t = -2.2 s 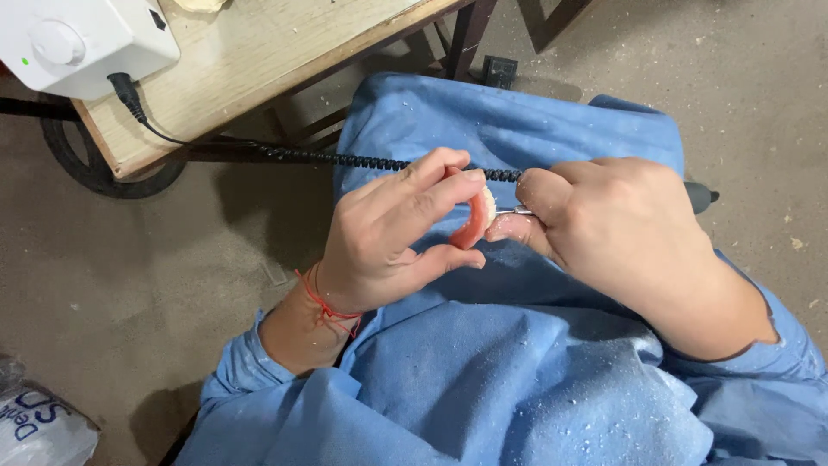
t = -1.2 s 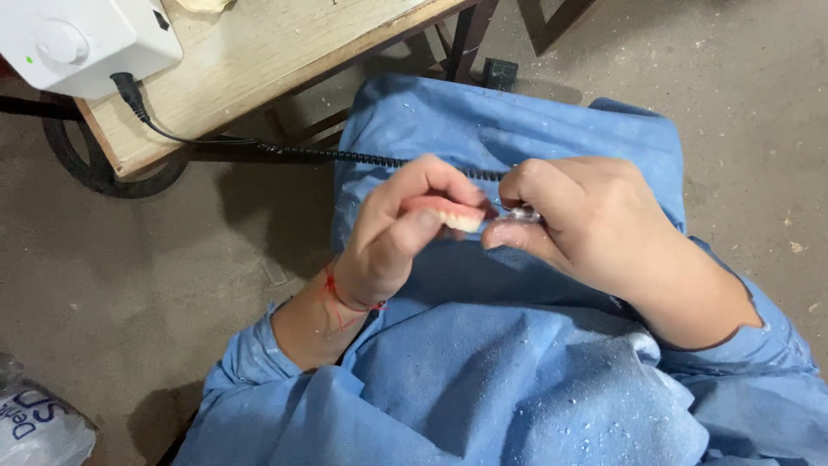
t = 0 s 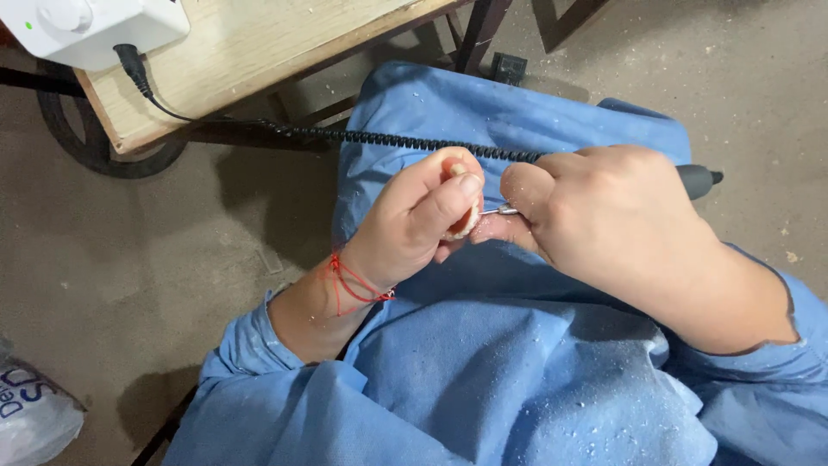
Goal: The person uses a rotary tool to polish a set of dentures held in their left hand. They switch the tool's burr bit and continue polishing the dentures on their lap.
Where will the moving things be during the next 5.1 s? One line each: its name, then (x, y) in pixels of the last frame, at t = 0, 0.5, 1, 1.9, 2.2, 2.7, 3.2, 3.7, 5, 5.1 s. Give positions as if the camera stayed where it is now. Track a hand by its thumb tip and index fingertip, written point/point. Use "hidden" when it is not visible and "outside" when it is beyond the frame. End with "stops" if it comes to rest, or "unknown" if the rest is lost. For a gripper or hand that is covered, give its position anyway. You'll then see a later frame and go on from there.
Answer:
pink denture with white teeth: (466, 214) (468, 210) (472, 220) (474, 215) (472, 215) (478, 225) (482, 211) (513, 233) (501, 232) (501, 232)
dark rotary handpiece with coiled cord: (608, 195) (545, 217) (597, 199) (610, 199) (607, 200) (624, 193) (576, 201) (588, 237) (623, 213) (622, 213)
thin metal burr bit: (489, 212) (485, 213) (498, 217) (497, 215) (497, 213) (502, 223) (551, 198) (574, 239) (523, 228) (522, 228)
left hand: (474, 181)/(470, 202) (473, 173)/(463, 202) (485, 180)/(477, 216) (484, 180)/(481, 212) (483, 178)/(477, 208) (487, 189)/(479, 224) (485, 192)/(488, 199) (508, 286)/(523, 178) (511, 264)/(508, 207) (510, 265)/(508, 206)
right hand: (478, 228)/(550, 209) (483, 230)/(522, 217) (484, 234)/(547, 213) (483, 234)/(559, 212) (485, 229)/(552, 210) (485, 240)/(560, 217) (515, 248)/(554, 181) (538, 226)/(516, 192) (508, 248)/(569, 223) (506, 247)/(571, 226)

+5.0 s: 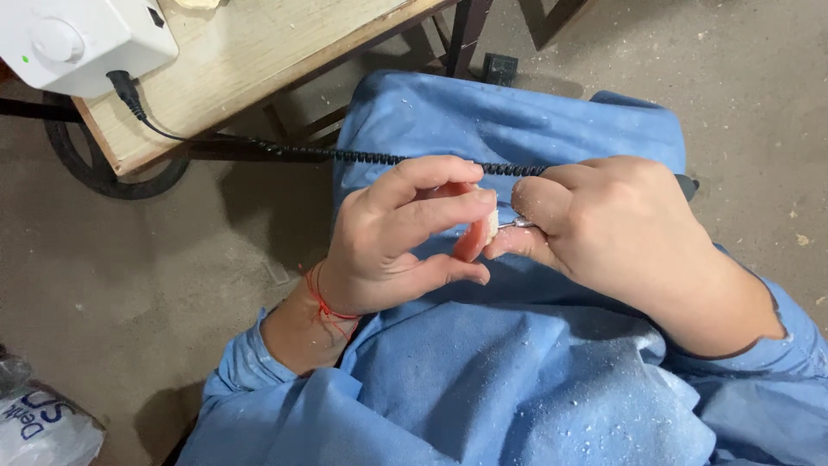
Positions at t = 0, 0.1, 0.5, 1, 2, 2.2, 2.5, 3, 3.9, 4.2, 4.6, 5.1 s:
dark rotary handpiece with coiled cord: (602, 205) (601, 205) (602, 202) (605, 199) (592, 208) (593, 208) (592, 213) (594, 208) (579, 216) stops
left hand: (490, 261)/(483, 205) (490, 262)/(484, 204) (492, 260)/(483, 204) (490, 262)/(483, 203) (497, 271)/(486, 203) (489, 268)/(478, 191) (493, 261)/(481, 198) (487, 267)/(479, 191) (494, 279)/(475, 195) (490, 279)/(472, 195) (488, 276)/(475, 196) (490, 269)/(474, 194)
right hand: (492, 246)/(552, 218) (490, 245)/(554, 221) (494, 245)/(547, 216) (494, 247)/(557, 219) (493, 246)/(558, 226) (486, 241)/(554, 226) (486, 239)/(544, 224) (491, 241)/(547, 218) (490, 247)/(550, 225) (487, 249)/(536, 227) (487, 249)/(537, 225) (488, 246)/(546, 226)

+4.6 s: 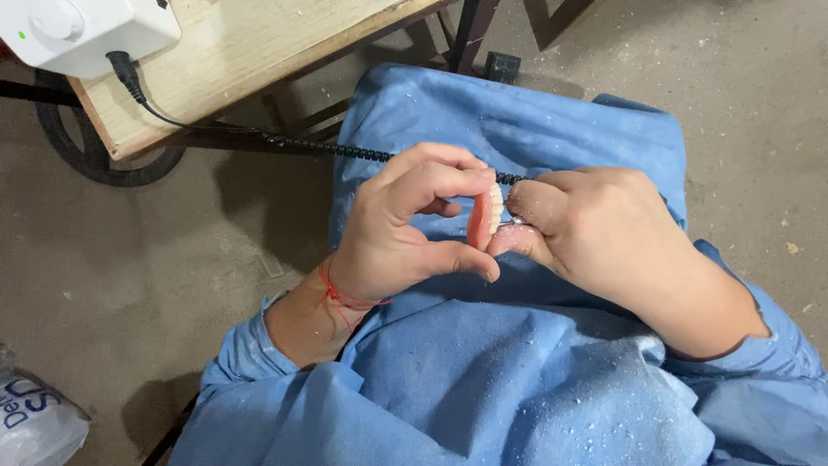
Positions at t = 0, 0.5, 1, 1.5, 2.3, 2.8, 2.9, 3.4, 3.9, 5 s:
pink denture with white teeth: (486, 215) (488, 212) (491, 212) (487, 211) (486, 215) (488, 214) (489, 213) (496, 212) (493, 197) (285, 1)
dark rotary handpiece with coiled cord: (582, 216) (585, 214) (586, 209) (583, 217) (585, 217) (587, 214) (588, 212) (554, 209) (569, 167) (597, 154)
thin metal burr bit: (505, 224) (505, 221) (508, 223) (505, 230) (505, 235) (506, 234) (505, 229) (537, 203) (558, 157) (611, 70)
left hand: (496, 272)/(486, 192) (498, 265)/(485, 189) (505, 269)/(489, 193) (500, 276)/(485, 186) (501, 275)/(484, 194) (501, 273)/(486, 193) (503, 270)/(486, 193) (514, 260)/(493, 191) (510, 222)/(476, 174) (142, 13)/outside
right hand: (493, 245)/(543, 223) (494, 242)/(552, 224) (496, 244)/(547, 220) (496, 253)/(542, 224) (493, 253)/(547, 230) (497, 256)/(548, 226) (494, 250)/(546, 220) (516, 249)/(538, 212) (516, 163)/(550, 151) (566, 183)/(576, 177)

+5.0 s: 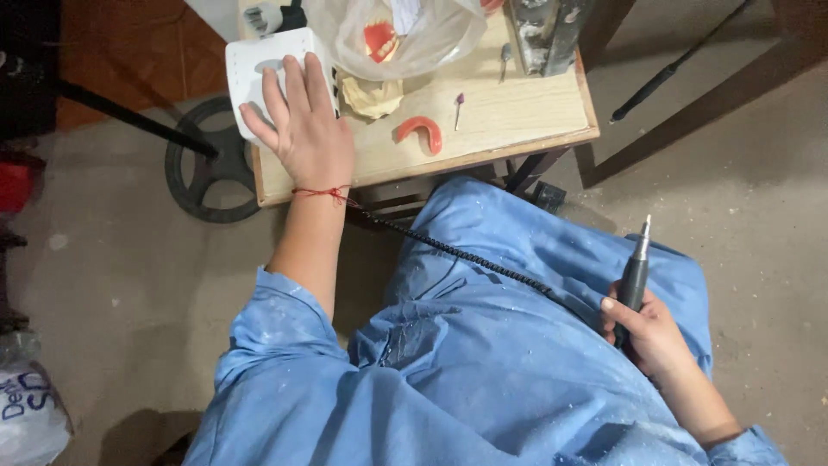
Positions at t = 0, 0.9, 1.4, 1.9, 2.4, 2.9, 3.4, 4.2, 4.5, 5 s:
dark rotary handpiece with coiled cord: (633, 285) (589, 277) (542, 347) (545, 318) (495, 111) (494, 98) stops
thin metal burr bit: (648, 221) (525, 182) (475, 307) (507, 306) (388, 194) (442, 203) (603, 183) outside outside outside
left hand: (321, 121)/(309, 60) (587, 315)/(598, 228) (602, 392)/(577, 381) (515, 323)/(526, 325) (390, 198)/(393, 180) (430, 208)/(427, 198) (600, 189)/(596, 193) outside outside outside
right hand: (602, 303)/(611, 301) (572, 313)/(599, 264) (547, 337)/(553, 282) (528, 354)/(543, 342) (491, 144)/(515, 130) (811, 84)/(804, 93) outside outside outside outside

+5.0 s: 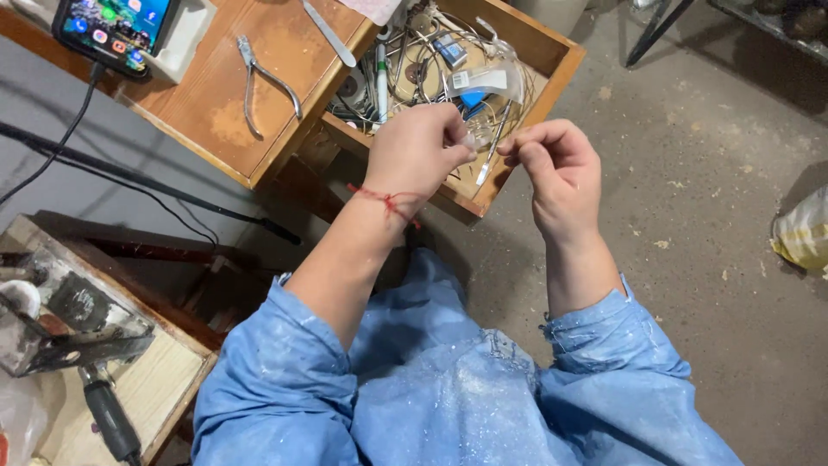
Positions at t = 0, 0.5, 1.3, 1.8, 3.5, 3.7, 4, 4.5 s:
thin metal burr bit: (505, 149) (503, 206) (472, 188) hidden hidden hidden hidden hidden
small clear plastic case: (468, 140) (447, 196) (477, 219) (474, 225) hidden hidden hidden hidden
purple-tipped burr bit: (96, 430) (96, 430) (96, 430) (96, 430) hidden hidden hidden (123, 451)
left hand: (467, 153)/(461, 144) (472, 210)/(471, 172) (482, 231)/(491, 228) (483, 231)/(489, 228) (101, 377)/(104, 377) (102, 411)/(109, 404) (105, 427)/(114, 411) (174, 415)/(171, 405)
right hand: (520, 143)/(522, 142) (511, 196)/(512, 193) (488, 193)/(468, 172) (471, 243)/(461, 195) unknown

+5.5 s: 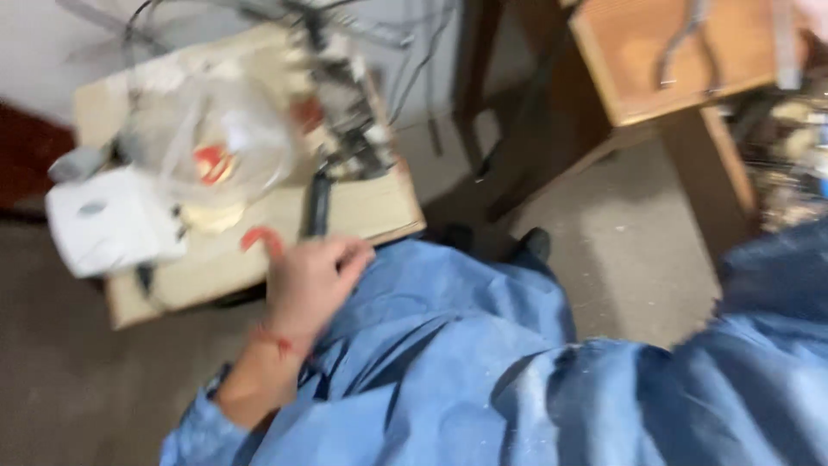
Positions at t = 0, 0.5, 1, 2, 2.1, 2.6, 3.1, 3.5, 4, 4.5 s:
pink denture with white teeth: (263, 239) (263, 239) (263, 239) (263, 239) (263, 239) (263, 239) (263, 239) (263, 239) (263, 239) (347, 319)
dark rotary handpiece with coiled cord: (317, 205) (309, 192) (459, 293) (403, 400) (400, 407) (395, 410) (424, 400) (442, 390) (430, 393) (414, 383)
gray polishing burr bit: (329, 162) (329, 162) (329, 162) (349, 356) (345, 367) (359, 370) (402, 356) (480, 317) (467, 337) (419, 347)
left hand: (368, 252)/(361, 245) (326, 218)/(302, 210) (355, 195)/(361, 198) (357, 375)/(350, 342) (359, 387)/(349, 356) (354, 405)/(344, 391) (390, 395)/(386, 373) (182, 230)/(108, 195) (185, 221)/(174, 189) (341, 326)/(354, 312)
right hand: (771, 11)/(794, 13) (525, 303)/(529, 275) (437, 281)/(432, 294) (385, 405)/(385, 370) (381, 412)/(384, 375) (378, 423)/(386, 383) (435, 379)/(420, 402) (432, 384)/(437, 370) (420, 381)/(430, 391) (385, 380)/(391, 336)

